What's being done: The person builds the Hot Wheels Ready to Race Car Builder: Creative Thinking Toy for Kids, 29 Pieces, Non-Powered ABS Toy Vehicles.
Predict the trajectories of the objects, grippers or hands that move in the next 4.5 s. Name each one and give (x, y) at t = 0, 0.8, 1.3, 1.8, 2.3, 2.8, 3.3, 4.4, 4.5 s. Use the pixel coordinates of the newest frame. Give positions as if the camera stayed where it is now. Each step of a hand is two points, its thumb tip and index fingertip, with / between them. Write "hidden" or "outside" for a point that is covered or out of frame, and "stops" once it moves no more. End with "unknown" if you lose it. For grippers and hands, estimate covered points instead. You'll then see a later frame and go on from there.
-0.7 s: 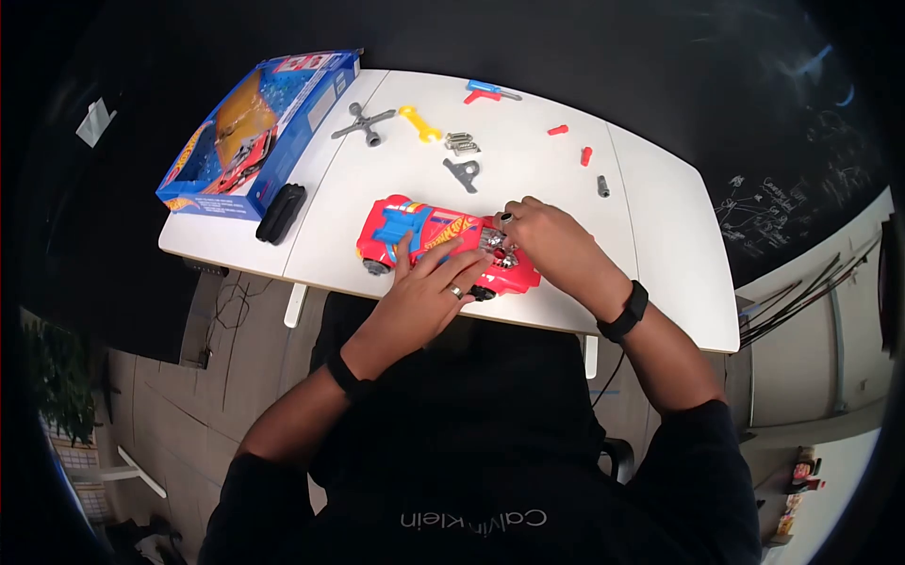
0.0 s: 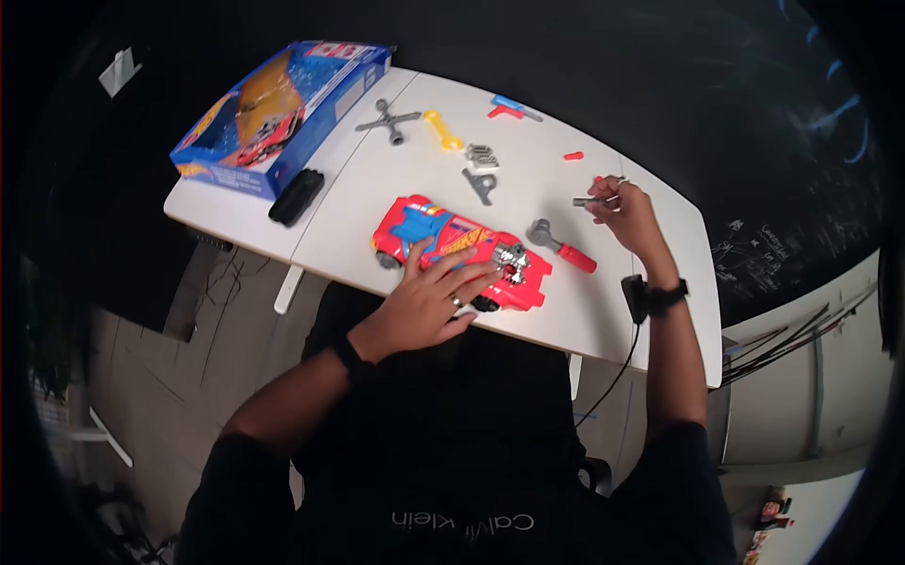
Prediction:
small gray toy screw: (587, 202) (507, 263) (509, 272) (512, 266) (511, 272) (510, 273) (511, 272) hidden hidden
right hand: (591, 200)/(592, 196) (518, 269)/(517, 262) (521, 270)/(519, 259) (515, 266)/(524, 252) (520, 273)/(520, 264) (514, 274)/(516, 263) (522, 270)/(517, 262) (501, 156)/(483, 127) (490, 161)/(472, 134)

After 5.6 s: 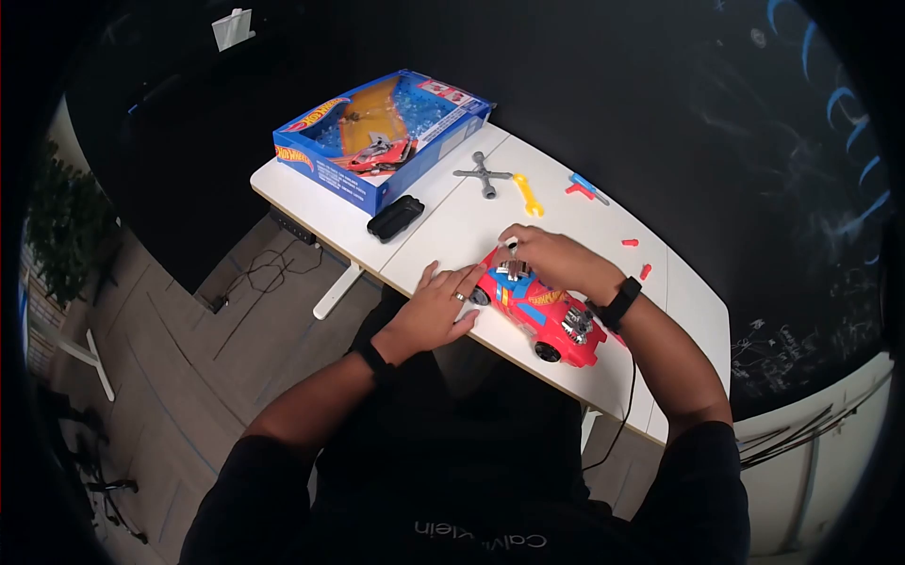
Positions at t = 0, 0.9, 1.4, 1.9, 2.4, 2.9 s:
red toy car: (540, 308) (540, 308) (536, 304) (529, 295) (561, 327) (525, 270)
silver ribbed engine piece: (515, 268) (512, 274) (515, 274) (515, 274) (549, 307) (510, 241)
right hand: (537, 264)/(503, 257) (521, 290)/(513, 278) (537, 347)/(560, 275) (524, 326)/(543, 263) (554, 358)/(578, 296) (498, 286)/(530, 235)

